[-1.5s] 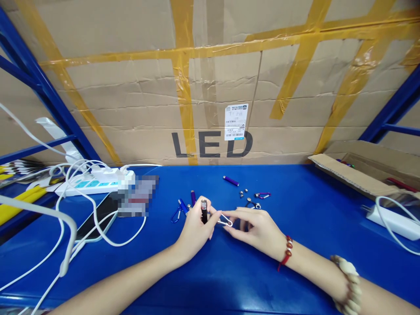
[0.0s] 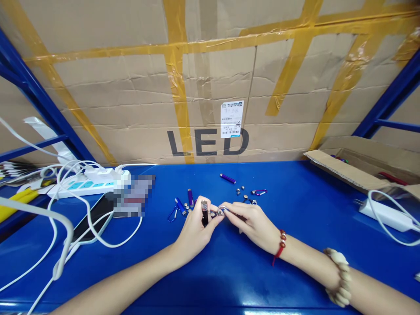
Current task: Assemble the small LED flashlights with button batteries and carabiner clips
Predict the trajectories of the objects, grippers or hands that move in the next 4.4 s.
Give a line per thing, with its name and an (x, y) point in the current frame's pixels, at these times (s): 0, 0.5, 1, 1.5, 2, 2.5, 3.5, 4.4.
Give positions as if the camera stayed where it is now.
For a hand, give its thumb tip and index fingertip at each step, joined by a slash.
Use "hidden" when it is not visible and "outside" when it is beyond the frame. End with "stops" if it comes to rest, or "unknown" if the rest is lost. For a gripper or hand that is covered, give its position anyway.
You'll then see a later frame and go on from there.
black flashlight body: (205, 214) (206, 215) (204, 215) (207, 215) (208, 215) (197, 206) (218, 219) (216, 219)
silver carabiner clip with end cap: (220, 213) (221, 216) (224, 221) (223, 217) (226, 223) (219, 215) (228, 222) (228, 221)
left hand: (221, 211)/(212, 212) (228, 222)/(211, 215) (228, 221)/(208, 213) (234, 220)/(211, 214) (230, 214)/(215, 216) (209, 199)/(202, 209) (224, 219)/(235, 221) (222, 217)/(234, 211)
right hand: (225, 211)/(220, 219) (223, 213)/(213, 214) (224, 212)/(217, 206) (228, 223)/(223, 224) (228, 215)/(223, 215) (221, 224)/(210, 220) (228, 216)/(230, 217) (226, 216)/(233, 219)

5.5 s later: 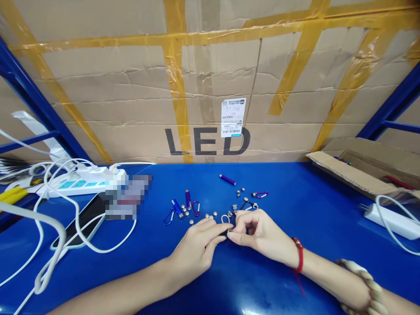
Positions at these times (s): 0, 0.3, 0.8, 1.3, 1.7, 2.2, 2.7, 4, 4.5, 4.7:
black flashlight body: (221, 234) (216, 226) (222, 237) (218, 230) (215, 227) (223, 242) (223, 237) (218, 228) stops
silver carabiner clip with end cap: (226, 221) (228, 229) (226, 224) (227, 230) (226, 229) (226, 225) (226, 222) (227, 232) (226, 229) (226, 227)
left hand: (222, 234)/(237, 230) (221, 224)/(232, 220) (226, 239)/(237, 245) (222, 229)/(237, 224) (222, 226)/(231, 228) (224, 243)/(228, 251) (224, 237)/(232, 245) (221, 229)/(231, 232) stops
right hand: (224, 238)/(239, 243) (225, 227)/(233, 227) (232, 240)/(233, 239) (224, 222)/(233, 235) (231, 228)/(227, 222) (229, 252)/(235, 245) (224, 234)/(241, 245) (232, 228)/(231, 226) (228, 232)/(232, 226) (228, 230)/(232, 229)

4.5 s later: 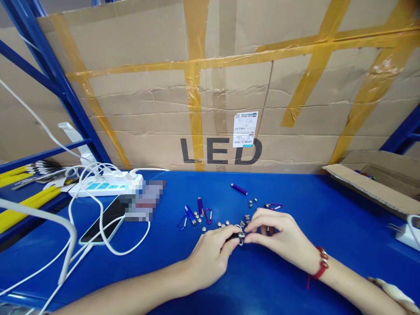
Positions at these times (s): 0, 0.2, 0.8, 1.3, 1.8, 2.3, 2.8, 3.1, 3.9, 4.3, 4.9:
black flashlight body: (232, 237) (233, 238) (237, 244) (237, 245) (235, 244) (233, 242) (231, 238) (234, 241) (233, 243) (229, 235) (230, 242)
silver carabiner clip with end cap: (241, 237) (241, 235) (239, 231) (239, 231) (238, 232) (238, 232) (241, 239) (240, 231) (242, 246) (240, 243) (242, 237)
left hand: (236, 238)/(246, 240) (238, 239)/(247, 241) (240, 247)/(251, 247) (241, 247)/(252, 247) (238, 246)/(242, 248) (233, 243)/(235, 253) (235, 238)/(243, 236) (238, 244)/(249, 240) (237, 246)/(245, 256) (239, 235)/(241, 244) (248, 243)/(243, 252)
right hand: (243, 240)/(246, 235) (243, 238)/(246, 239) (244, 250)/(250, 245) (243, 247)/(249, 244) (240, 246)/(249, 246) (235, 246)/(253, 250) (238, 232)/(253, 245) (240, 245)/(255, 249) (237, 250)/(251, 250) (240, 238)/(240, 231) (246, 244)/(241, 234)

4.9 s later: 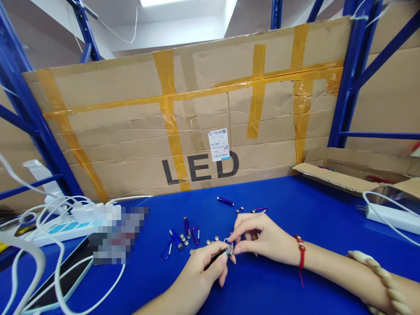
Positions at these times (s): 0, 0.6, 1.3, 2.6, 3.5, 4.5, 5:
black flashlight body: (218, 255) (217, 258) (223, 264) (225, 268) (223, 265) (222, 257) (213, 249)
left hand: (234, 250)/(234, 265) (231, 256)/(237, 272) (227, 267)/(228, 272) (229, 268)/(238, 275) (227, 265)/(240, 265) (224, 260)/(235, 255) (218, 246)/(225, 241)
right hand: (232, 251)/(229, 243) (235, 256)/(230, 253) (232, 256)/(235, 266) (229, 271)/(238, 268) (230, 267)/(236, 265) (226, 255)/(238, 262) (224, 249)/(225, 252)

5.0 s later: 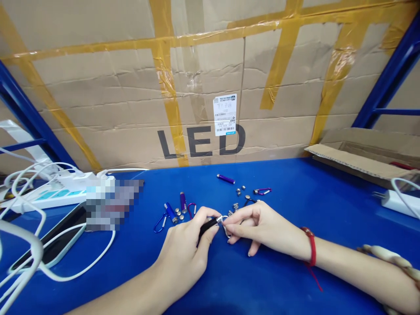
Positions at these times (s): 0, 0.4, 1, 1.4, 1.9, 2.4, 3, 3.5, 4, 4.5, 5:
black flashlight body: (209, 227) (210, 228) (212, 228) (211, 226) (212, 227) (213, 229) (211, 229) (215, 236) (217, 238) (219, 240) (221, 248)
left hand: (214, 224)/(222, 220) (214, 228)/(224, 224) (215, 228)/(226, 224) (217, 225)/(226, 220) (217, 228)/(228, 222) (218, 229)/(230, 223) (219, 228)/(229, 224) (224, 235)/(236, 237) (221, 242)/(234, 240) (221, 245)/(229, 241) (223, 253)/(227, 256)
right hand: (221, 228)/(221, 230) (224, 234)/(220, 228) (229, 234)/(221, 223) (230, 224)/(224, 222) (234, 223)/(226, 220) (233, 223)/(227, 217) (232, 226)/(226, 222) (230, 242)/(229, 233) (228, 245)/(232, 244) (227, 243)/(233, 248) (224, 259)/(238, 254)

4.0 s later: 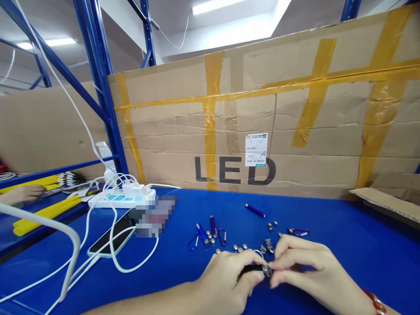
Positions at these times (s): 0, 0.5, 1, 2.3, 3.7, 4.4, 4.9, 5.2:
black flashlight body: (253, 270) (255, 272) (258, 281) (255, 275) (251, 273) (244, 264) (231, 240) (229, 236)
left hand: (258, 274)/(271, 277) (257, 277)/(266, 276) (260, 286)/(265, 291) (260, 278)/(264, 279) (260, 276)/(257, 280) (261, 254)/(255, 259) (243, 230)/(240, 233) (240, 227)/(236, 235)
right hand: (267, 277)/(271, 279) (267, 274)/(272, 284) (264, 290)/(277, 292) (268, 287)/(275, 276) (259, 271)/(276, 280) (261, 249)/(273, 267) (274, 225)/(272, 227) (274, 229)/(267, 217)

